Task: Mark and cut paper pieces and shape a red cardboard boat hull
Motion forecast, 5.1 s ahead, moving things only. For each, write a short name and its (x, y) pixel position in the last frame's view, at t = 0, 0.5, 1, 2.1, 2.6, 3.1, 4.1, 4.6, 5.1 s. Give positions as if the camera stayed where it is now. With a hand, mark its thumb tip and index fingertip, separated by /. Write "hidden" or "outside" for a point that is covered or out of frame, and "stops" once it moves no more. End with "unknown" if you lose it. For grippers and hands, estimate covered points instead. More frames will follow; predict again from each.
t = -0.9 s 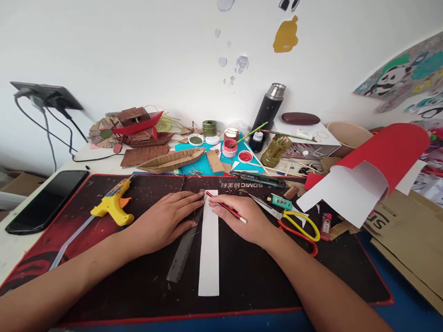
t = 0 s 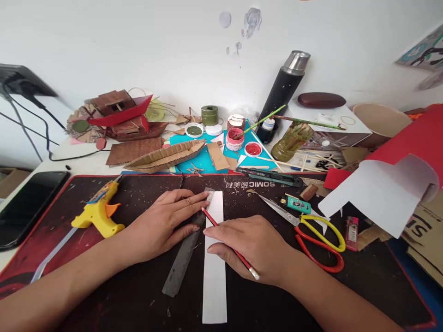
red pencil: (229, 243) (227, 245) (225, 253) (226, 254) (226, 254) (226, 255) (230, 246) (245, 215) (248, 211)
right hand: (208, 249)/(204, 236) (205, 254)/(202, 241) (202, 260)/(205, 249) (203, 259)/(211, 251) (203, 258)/(211, 252) (203, 257)/(211, 251) (209, 247)/(208, 239) (225, 210)/(218, 212) (233, 200)/(220, 209)

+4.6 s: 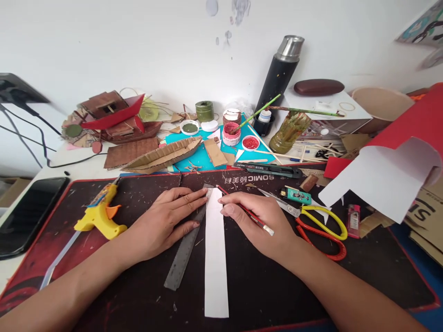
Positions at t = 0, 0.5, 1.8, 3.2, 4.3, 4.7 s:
red pencil: (244, 209) (246, 205) (242, 205) (235, 229) (247, 211) (236, 218)
left hand: (196, 221)/(212, 196) (197, 221)/(214, 197) (197, 222)/(212, 197) (196, 221)/(212, 197) (198, 222)/(207, 199) (198, 215)/(200, 190)
right hand: (224, 205)/(217, 208) (231, 196)/(219, 205) (227, 195)/(220, 204) (216, 222)/(225, 239) (230, 200)/(222, 215) (217, 218)/(210, 216)

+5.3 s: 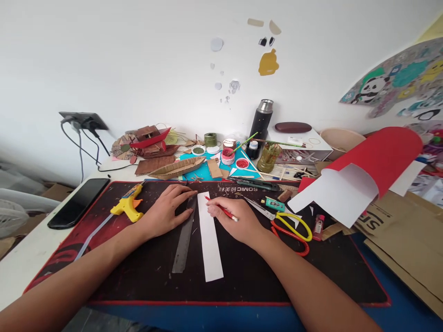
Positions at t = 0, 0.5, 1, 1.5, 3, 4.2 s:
white paper strip: (209, 234) (212, 239) (235, 225) (202, 196) (211, 232) (211, 232)
clear plastic ruler: (186, 231) (186, 235) (186, 235) (186, 235) (180, 228) (196, 217)
red pencil: (221, 208) (238, 196) (247, 190) (243, 189) (227, 204) (233, 199)
left hand: (192, 208)/(198, 194) (204, 222)/(216, 211) (208, 206)/(207, 211) (207, 203)/(194, 205) (168, 251)/(188, 236) (171, 248)/(199, 236)
right hand: (209, 207)/(205, 211) (225, 186)/(219, 196) (236, 177)/(225, 185) (233, 177)/(224, 185) (215, 203)/(211, 200) (223, 195)/(216, 195)

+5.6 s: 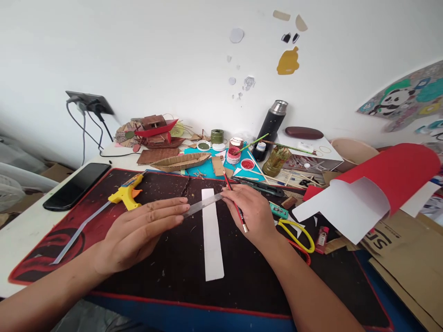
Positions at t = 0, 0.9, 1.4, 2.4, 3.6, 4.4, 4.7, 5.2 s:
clear plastic ruler: (192, 209) (182, 203) (191, 192) (198, 195) (185, 199) (213, 191) (214, 190) (225, 181)
red pencil: (235, 201) (233, 206) (240, 199) (251, 192) (243, 198) (271, 192) (270, 191) (276, 188)
left hand: (164, 224)/(185, 219) (156, 198)/(165, 199) (182, 193)/(189, 166) (173, 180)/(177, 192) (205, 170)/(203, 187) (189, 193)/(189, 194) (191, 192)/(191, 193) (209, 240)/(222, 224)
right hand: (225, 197)/(216, 196) (215, 204)/(216, 214) (219, 197)/(220, 207) (230, 184)/(227, 195) (230, 187)/(221, 198) (253, 172)/(247, 186) (253, 172)/(246, 185) (264, 168)/(260, 181)

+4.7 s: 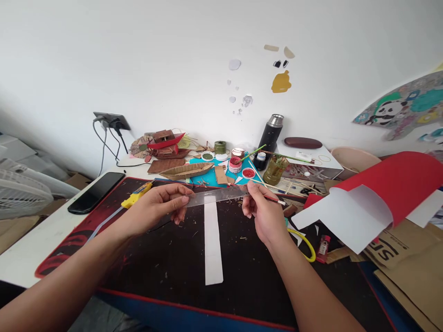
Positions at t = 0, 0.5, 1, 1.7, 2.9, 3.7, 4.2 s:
white paper strip: (213, 238) (213, 238) (200, 244) (202, 242) (196, 255) stops
clear plastic ruler: (214, 196) (224, 188) (221, 197) (225, 207) (220, 214) stops
red pencil: (265, 196) (271, 194) (265, 195) (267, 195) (223, 218) stops
left hand: (193, 196)/(194, 198) (209, 244)/(223, 229) (196, 261)/(215, 242) (207, 237)/(212, 215) (203, 248)/(209, 230) stops
right hand: (248, 179)/(243, 191) (259, 175)/(257, 187) (246, 179)/(245, 190) (254, 181)/(253, 187) (217, 220)/(211, 213) (217, 219)/(211, 214) (220, 217)/(211, 214)

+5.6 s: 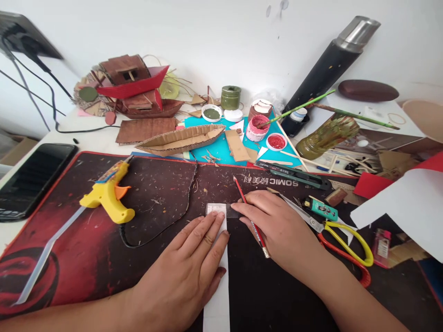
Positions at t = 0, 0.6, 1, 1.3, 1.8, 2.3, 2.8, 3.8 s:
red pencil: (251, 216) (255, 221) (262, 214) (266, 204) (259, 206) stops
right hand: (246, 215)/(232, 208) (242, 217)/(232, 210) (244, 203)/(232, 217) (254, 190)/(241, 207) (245, 194)/(234, 208) (241, 193)/(233, 210) (241, 195)/(231, 210) (244, 194)/(234, 208)

